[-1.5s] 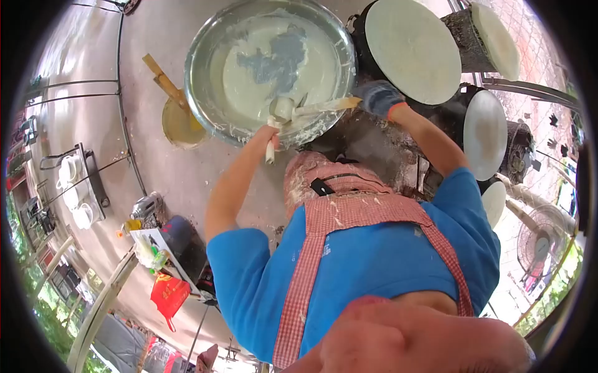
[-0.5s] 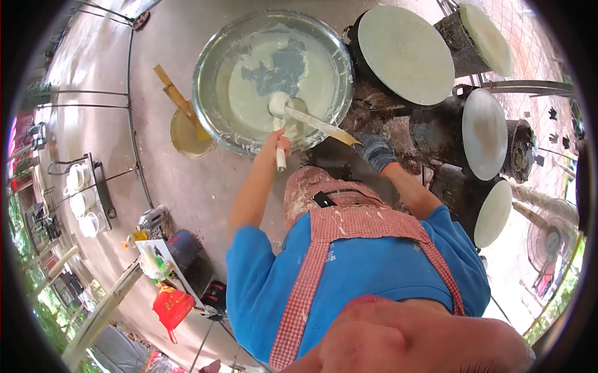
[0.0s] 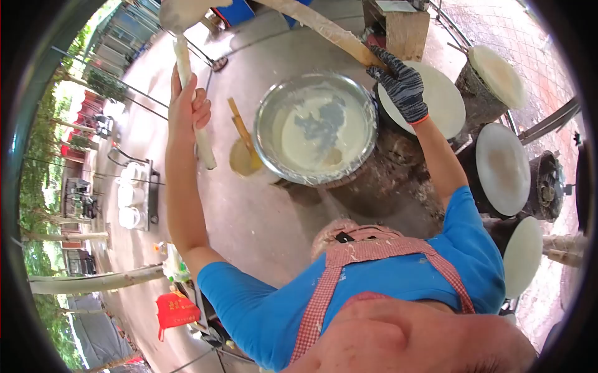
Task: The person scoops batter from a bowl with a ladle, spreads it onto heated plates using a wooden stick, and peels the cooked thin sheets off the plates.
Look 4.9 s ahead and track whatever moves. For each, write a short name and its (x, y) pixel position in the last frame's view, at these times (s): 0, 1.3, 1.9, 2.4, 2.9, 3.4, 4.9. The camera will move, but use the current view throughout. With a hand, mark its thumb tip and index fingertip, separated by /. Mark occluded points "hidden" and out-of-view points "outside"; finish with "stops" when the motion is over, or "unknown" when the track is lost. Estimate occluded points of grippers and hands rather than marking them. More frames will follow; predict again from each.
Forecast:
metal ladle with pale handle: (185, 70) (308, 168) (315, 154) (316, 168) (300, 132) (246, 59) (512, 164)
long flat wooden spreading stick: (322, 28) (343, 153) (352, 156) (345, 154) (357, 135) (330, 53) (527, 228)
left hand: (198, 79)/(196, 73) (315, 164)/(312, 167) (316, 156)/(311, 159) (320, 174)/(317, 176) (298, 140)/(299, 141) (252, 78)/(249, 82) (509, 172)/(507, 167)
right hand: (372, 75)/(375, 55) (366, 152)/(367, 150) (377, 162)/(380, 159) (366, 156)/(366, 154) (380, 154)/(383, 146) (369, 102)/(374, 87) (506, 265)/(511, 262)

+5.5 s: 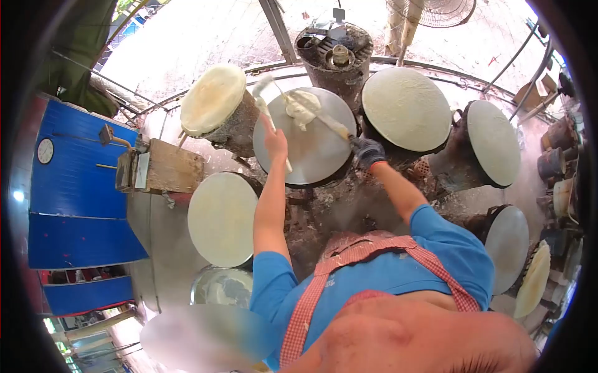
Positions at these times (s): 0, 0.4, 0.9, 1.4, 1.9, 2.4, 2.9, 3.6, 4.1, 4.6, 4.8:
metal ladle with pale handle: (269, 121) (270, 199) (273, 214) (276, 221) (288, 242) (293, 259) (304, 271) (296, 286) (278, 309) (280, 312) (291, 299)
long flat wooden spreading stick: (325, 119) (324, 115) (306, 134) (312, 120) (297, 104) (289, 131) (297, 144) (376, 142) (345, 181) (339, 153) (326, 180)
left hand: (275, 134)/(264, 116) (277, 215)/(264, 198) (281, 231)/(267, 214) (292, 236)/(273, 225) (308, 252)/(289, 247) (313, 265)/(298, 262) (321, 276)/(308, 275) (310, 292)/(300, 287) (294, 330)/(294, 327) (294, 329)/(289, 313) (299, 315)/(301, 309)
right hand: (352, 143)/(353, 138) (336, 136)/(336, 131) (330, 151)/(330, 147) (344, 122)/(345, 123) (332, 111)/(331, 113) (324, 117)/(325, 118) (328, 120)/(328, 118) (418, 143)/(417, 145) (360, 206)/(359, 198) (349, 187)/(348, 180) (352, 191)/(351, 184)

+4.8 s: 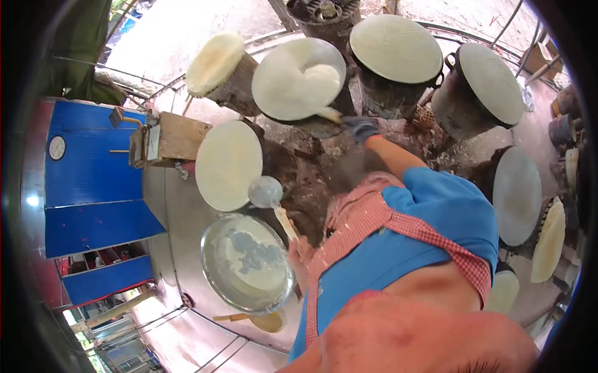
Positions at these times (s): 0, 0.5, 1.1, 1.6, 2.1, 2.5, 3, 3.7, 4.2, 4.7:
metal ladle with pale handle: (283, 220) (295, 198) (289, 187) (287, 188) (270, 151) (290, 112) (309, 146) (398, 151) (390, 146) (378, 143)
long flat wooden spreading stick: (318, 110) (340, 70) (330, 57) (321, 85) (337, 54) (333, 91) (323, 104) (471, 102) (406, 89) (378, 58)
left hand: (292, 239)/(294, 232) (305, 217)/(308, 212) (307, 204)/(312, 215) (294, 203)/(294, 191) (274, 160)/(276, 153) (298, 109)/(295, 115) (304, 145)/(313, 138) (392, 155)/(404, 150) (387, 153)/(396, 147) (373, 148)/(372, 159)
right hand: (344, 118)/(344, 113) (356, 91)/(356, 87) (339, 70)/(341, 73) (351, 98)/(349, 98) (352, 71)/(350, 67) (362, 107)/(358, 101) (370, 134)/(370, 121) (485, 142)/(488, 138) (448, 111)/(446, 102) (417, 55)/(414, 50)

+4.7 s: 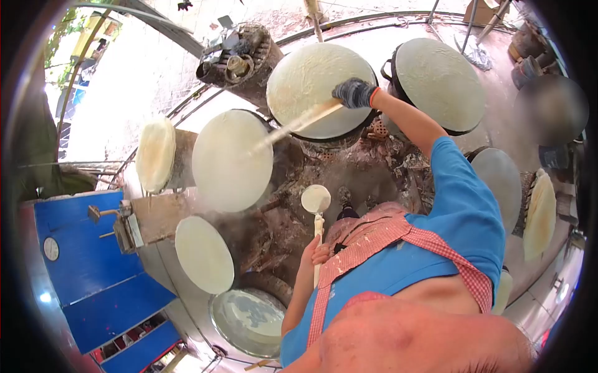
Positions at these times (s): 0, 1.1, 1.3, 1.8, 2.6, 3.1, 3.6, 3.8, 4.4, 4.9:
metal ladle with pale handle: (319, 228) (306, 204) (312, 213) (313, 224) (277, 262) (274, 338) (258, 319) (258, 317) (256, 309) outside
long flat wooden spreading stick: (299, 124) (284, 86) (364, 80) (339, 84) (257, 137) (242, 289) (241, 318) (244, 314) (250, 311) (197, 366)
thin round pale cooked sheet: (321, 90) (315, 50) (333, 90) (322, 90) stops
left hand: (316, 234)/(316, 249) (300, 213)/(303, 225) (308, 220)/(305, 236) (305, 238)/(316, 236) (281, 270)/(282, 266) (276, 338)/(285, 345) (256, 317)/(259, 320) (255, 316)/(254, 314) (252, 307)/(255, 307) outside
right hand: (343, 101)/(338, 95) (353, 80)/(354, 73) (388, 115)/(390, 108) (364, 129)/(365, 125) (299, 160)/(297, 148) (267, 274)/(259, 267) (243, 312)/(243, 310) (248, 310)/(248, 306) (264, 313)/(261, 306) (226, 357)/(211, 355)

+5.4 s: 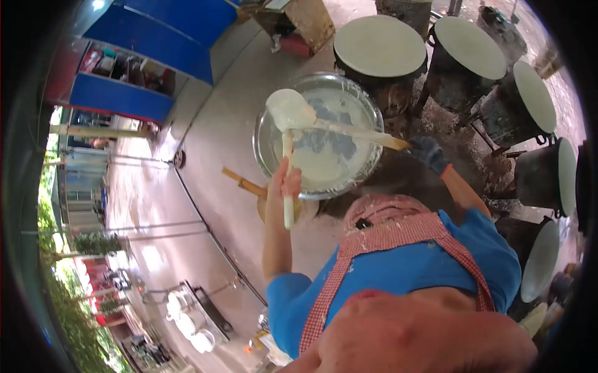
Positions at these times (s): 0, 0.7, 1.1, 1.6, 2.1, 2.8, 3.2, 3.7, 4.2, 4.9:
metal ladle with pale handle: (288, 151) (383, 119) (512, 164) (570, 252) (560, 256) (552, 203) (553, 204) (557, 197) (537, 184) (533, 178)
long flat wooden spreading stick: (360, 134) (430, 146) (509, 207) (529, 306) (540, 304) (542, 265) (548, 262) (534, 294) (548, 267) (556, 264)
left hand: (283, 161)/(293, 170) (376, 122)/(385, 128) (510, 158)/(517, 170) (571, 247)/(569, 253) (557, 248)/(562, 257) (546, 198)/(550, 200) (547, 196)/(554, 200) (550, 198)/(556, 195) (531, 187)/(532, 184) (528, 181)/(528, 178)
right hand: (406, 148)/(407, 141) (451, 187)/(453, 186) (499, 250)/(498, 253) (507, 310)/(508, 314) (525, 290)/(525, 293) (529, 270)/(525, 274) (535, 269)/(532, 271) (524, 292)/(523, 290) (532, 289)/(532, 288) (539, 286)/(539, 284)

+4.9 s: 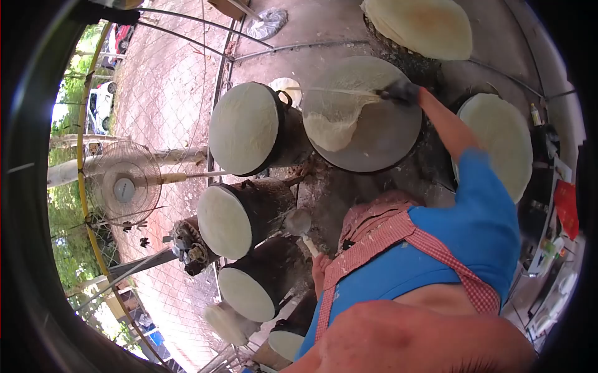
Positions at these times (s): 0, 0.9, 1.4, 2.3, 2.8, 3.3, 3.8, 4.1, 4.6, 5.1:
metal ladle with pale handle: (309, 244) (297, 251) (274, 269) (310, 247) (313, 241) (302, 239) (306, 202) (331, 172) (335, 227) (344, 255)
long flat wooden spreading stick: (341, 91) (427, 163) (387, 174) (376, 162) (408, 105) (384, 136) (407, 127) (418, 148) (373, 184) (419, 152)
left hand: (320, 254)/(318, 261) (300, 260)/(299, 264) (277, 286)/(280, 269) (311, 262)/(309, 269) (324, 259)/(319, 267) (302, 258)/(297, 266) (306, 211)/(302, 221) (341, 175)/(335, 181) (332, 225)/(337, 232) (334, 257)/(349, 260)
right hand: (389, 104)/(386, 103) (462, 210)/(461, 211) (394, 213)/(395, 204) (400, 196)/(401, 188) (410, 132)/(414, 127) (408, 168)/(407, 164) (429, 154)/(428, 144) (424, 186)/(425, 175) (396, 237)/(402, 226) (437, 205)/(448, 195)

